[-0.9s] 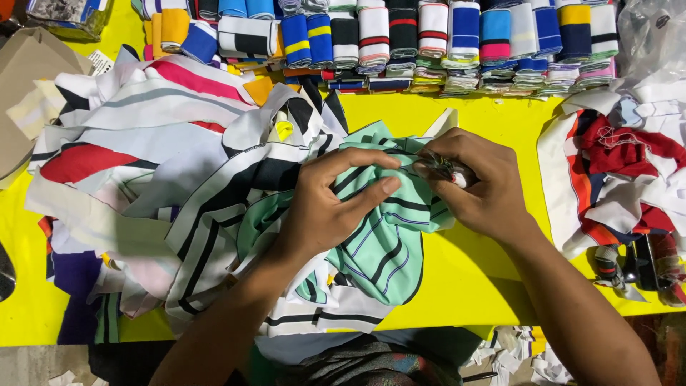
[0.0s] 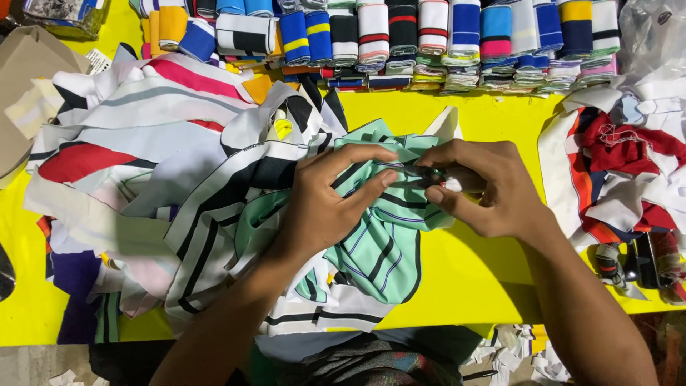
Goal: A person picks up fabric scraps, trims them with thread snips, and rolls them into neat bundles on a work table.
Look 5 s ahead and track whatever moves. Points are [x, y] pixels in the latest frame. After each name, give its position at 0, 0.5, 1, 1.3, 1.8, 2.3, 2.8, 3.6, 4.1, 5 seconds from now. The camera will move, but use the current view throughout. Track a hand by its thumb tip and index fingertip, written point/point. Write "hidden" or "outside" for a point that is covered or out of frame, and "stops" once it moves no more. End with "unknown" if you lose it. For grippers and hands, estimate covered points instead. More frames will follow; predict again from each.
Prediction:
left hand: [394, 171]/[399, 152] [394, 172]/[399, 153] [395, 178]/[405, 162] [398, 179]/[408, 162] [399, 180]/[408, 161] [401, 181]/[408, 159] [401, 183]/[407, 162] [400, 183]/[408, 164] [392, 180]/[404, 170] [398, 185]/[404, 172]
right hand: [429, 190]/[420, 167] [430, 181]/[417, 168] [423, 185]/[409, 165] [422, 186]/[409, 168] [420, 184]/[408, 169] [421, 184]/[409, 171] [418, 185]/[406, 169] [419, 187]/[408, 172] stops

